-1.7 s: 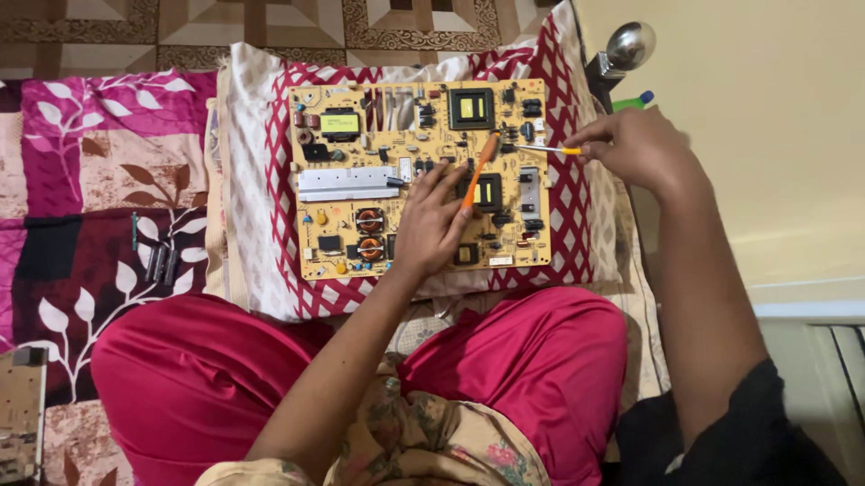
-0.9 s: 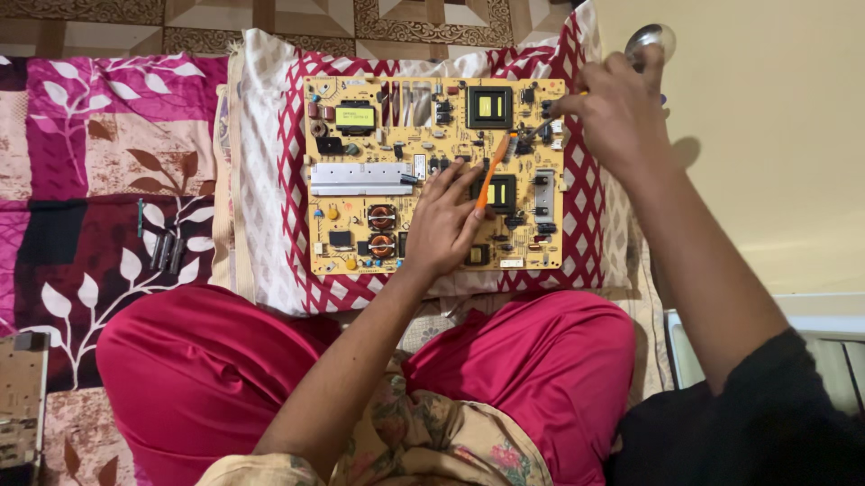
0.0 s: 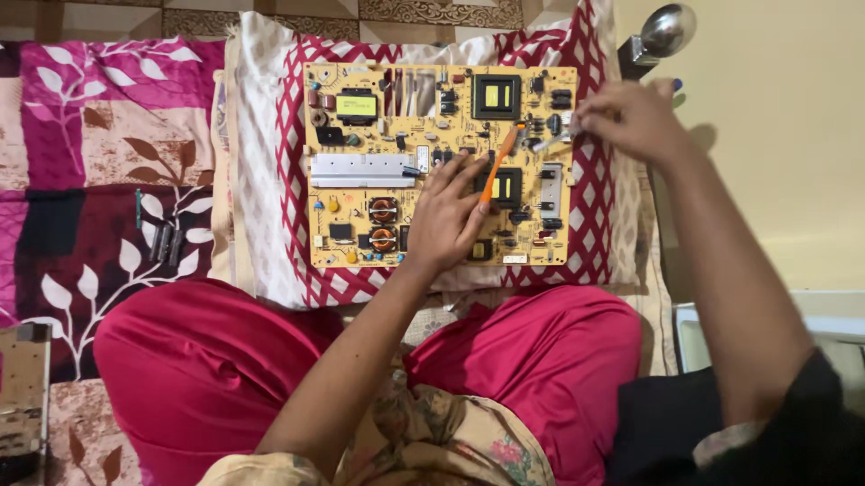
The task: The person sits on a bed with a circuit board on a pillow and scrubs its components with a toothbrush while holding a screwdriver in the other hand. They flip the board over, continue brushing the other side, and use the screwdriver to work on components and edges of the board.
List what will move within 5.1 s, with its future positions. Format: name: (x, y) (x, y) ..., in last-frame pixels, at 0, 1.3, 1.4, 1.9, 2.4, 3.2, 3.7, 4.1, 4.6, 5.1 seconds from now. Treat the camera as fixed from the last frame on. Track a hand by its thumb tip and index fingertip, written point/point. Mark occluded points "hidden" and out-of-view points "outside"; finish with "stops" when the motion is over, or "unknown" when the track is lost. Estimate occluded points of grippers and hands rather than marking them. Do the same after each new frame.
yellow-handled screwdriver: (568, 132) (548, 142) (544, 145) (555, 127) (542, 138) (575, 129) (543, 142) (533, 144) (541, 142) (544, 132)
right hand: (580, 119)/(578, 123) (557, 140)/(556, 136) (552, 144)/(555, 140) (544, 132)/(561, 144) (546, 146)/(559, 142) (560, 143)/(575, 141) (572, 142)/(558, 129) (557, 143)/(553, 140) (538, 151)/(551, 130) (541, 142)/(554, 158)

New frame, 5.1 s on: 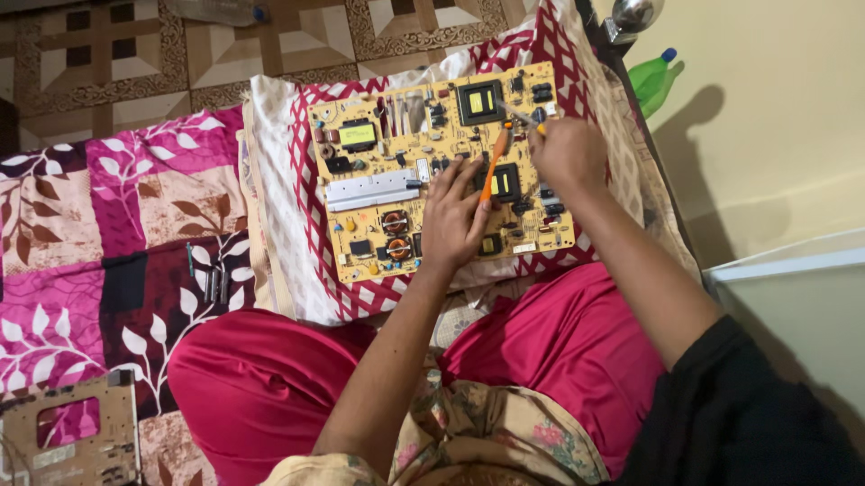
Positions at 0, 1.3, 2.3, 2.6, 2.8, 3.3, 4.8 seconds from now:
yellow-handled screwdriver: (537, 126) (457, 120) (551, 107) (552, 110) (554, 136) (552, 116) (566, 85)
orange toothbrush: (493, 163) (505, 197) (508, 175) stops
left hand: (488, 198)/(492, 206) (504, 206)/(501, 193) (495, 205)/(488, 201) stops
right hand: (536, 136)/(551, 148) (466, 138)/(455, 118) (547, 132)/(549, 105) (546, 130)/(546, 118) (549, 142)/(537, 124) (539, 135)/(539, 106) (599, 63)/(572, 79)

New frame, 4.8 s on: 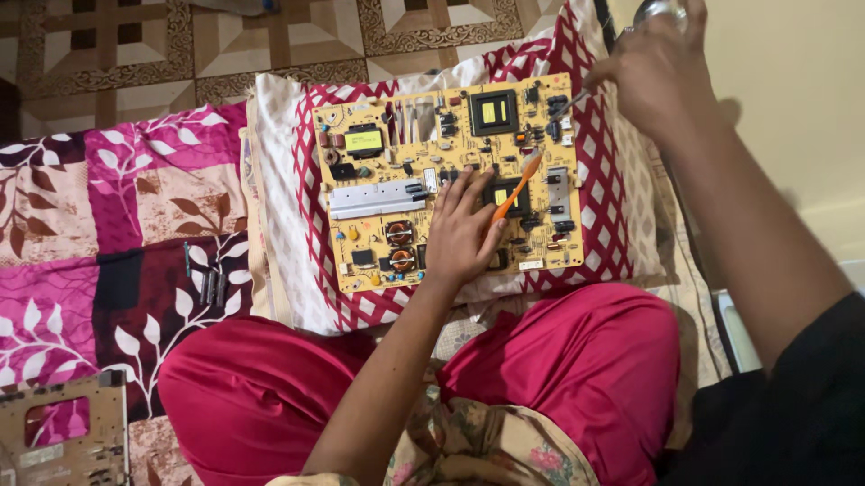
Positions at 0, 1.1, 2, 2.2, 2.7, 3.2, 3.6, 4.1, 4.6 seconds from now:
yellow-handled screwdriver: (581, 96) (558, 107) (592, 116) (591, 128) (596, 124) (595, 124) (589, 122) (583, 131) (588, 126)
right hand: (618, 76)/(588, 90) (575, 96)/(558, 100) (576, 123)/(581, 122) (575, 127)/(578, 125) (612, 124)/(595, 123) (606, 129)/(602, 121) (603, 120)/(592, 118) (598, 137)/(583, 127) (599, 127)/(596, 115)

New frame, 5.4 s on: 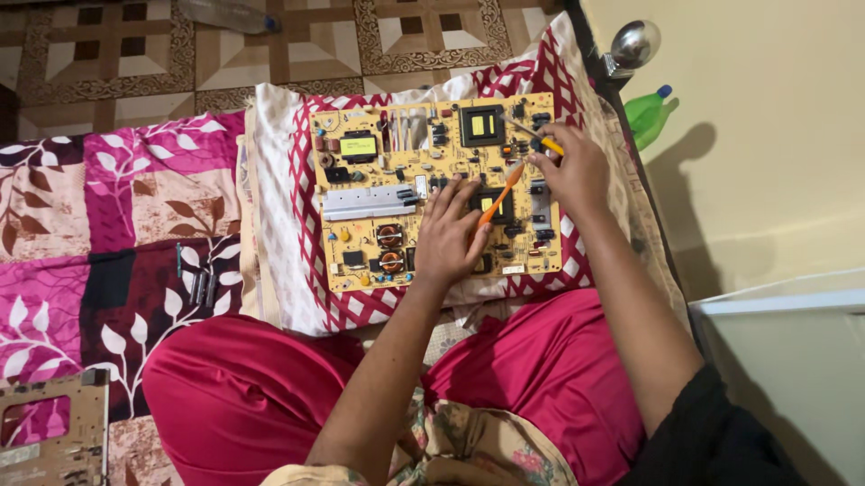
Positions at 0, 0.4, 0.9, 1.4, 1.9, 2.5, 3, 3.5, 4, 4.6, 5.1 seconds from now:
yellow-handled screwdriver: (543, 140) (542, 140) (544, 136) (575, 153) (546, 149) (543, 157) (543, 152) (540, 162) (531, 154) stops
right hand: (530, 158)/(543, 131) (529, 145)/(542, 132) (536, 142)/(544, 130) (557, 158)/(567, 146) (539, 153)/(543, 143) (535, 162)/(539, 139) (526, 154)/(547, 152) (534, 166)/(531, 141) (523, 154)/(541, 148) (524, 158)/(534, 148) (523, 158)/(528, 137)

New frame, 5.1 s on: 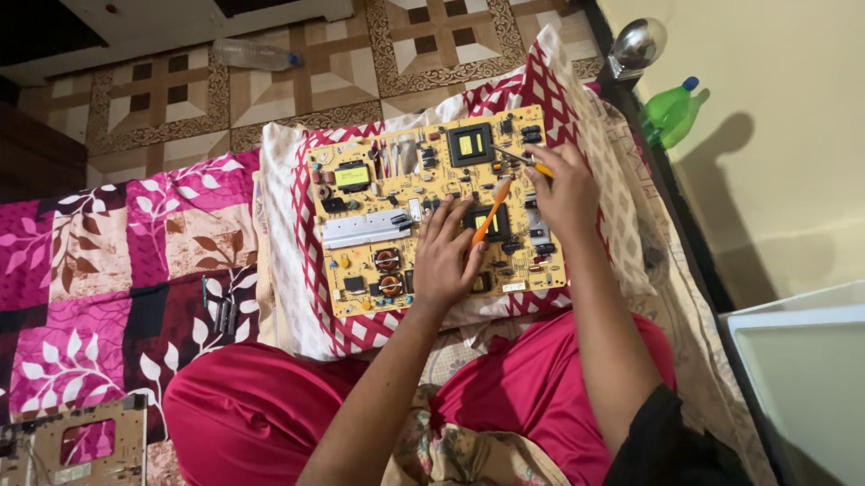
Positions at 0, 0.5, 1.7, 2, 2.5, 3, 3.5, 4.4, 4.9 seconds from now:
yellow-handled screwdriver: (535, 166) (539, 175) (543, 173) (546, 172) (539, 169) (586, 159) (609, 140) (606, 103) (604, 79)
orange toothbrush: (492, 212) (490, 213) (493, 215) (495, 214) (493, 212) (492, 212) (494, 214) (477, 228) (497, 220)
left hand: (480, 244)/(474, 239) (479, 243)/(474, 240) (480, 245)/(473, 240) (482, 245)/(476, 238) (481, 244)/(474, 238) (481, 243)/(474, 237) (482, 244)/(476, 238) (468, 255)/(465, 254) (485, 249)/(477, 240)
right hand: (525, 172)/(528, 151) (536, 173)/(536, 159) (529, 167)/(542, 166) (531, 165)/(543, 159) (522, 170)/(542, 160) (564, 143)/(572, 143) (605, 154)/(611, 128) (578, 95)/(570, 93) (575, 78)/(586, 63)

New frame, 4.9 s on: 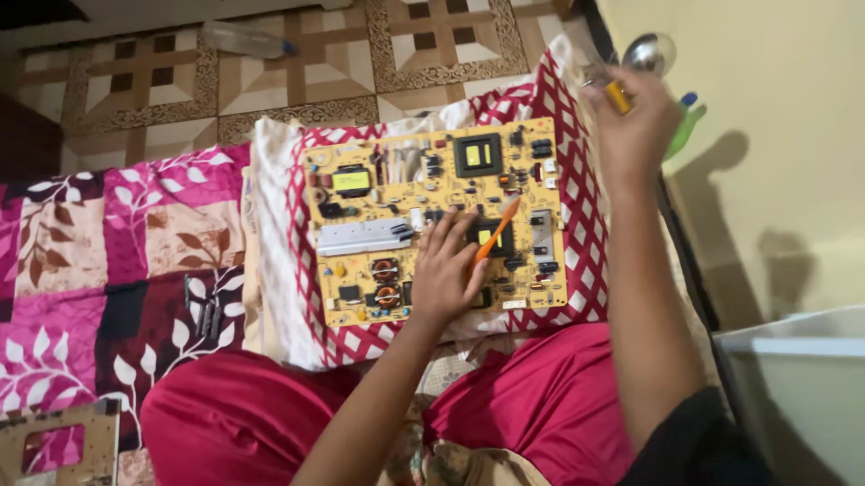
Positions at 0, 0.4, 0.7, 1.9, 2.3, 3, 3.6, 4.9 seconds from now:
yellow-handled screwdriver: (615, 94) (416, 196) (385, 220) (581, 178) (560, 147) (583, 156) (553, 169) (572, 157)
orange toothbrush: (497, 231) (518, 215) (514, 227) (499, 226) stops
left hand: (484, 260)/(476, 250) (499, 259)/(488, 228) (502, 255)/(488, 240) (485, 254)/(475, 249) (486, 255)/(477, 248) (485, 255)/(477, 250) stops
right hand: (585, 91)/(598, 77) (406, 207)/(405, 190) (384, 235)/(382, 218) (586, 186)/(582, 163) (584, 133)/(576, 139) (586, 161)/(577, 147) (531, 162)/(556, 148) (542, 151)/(555, 153)

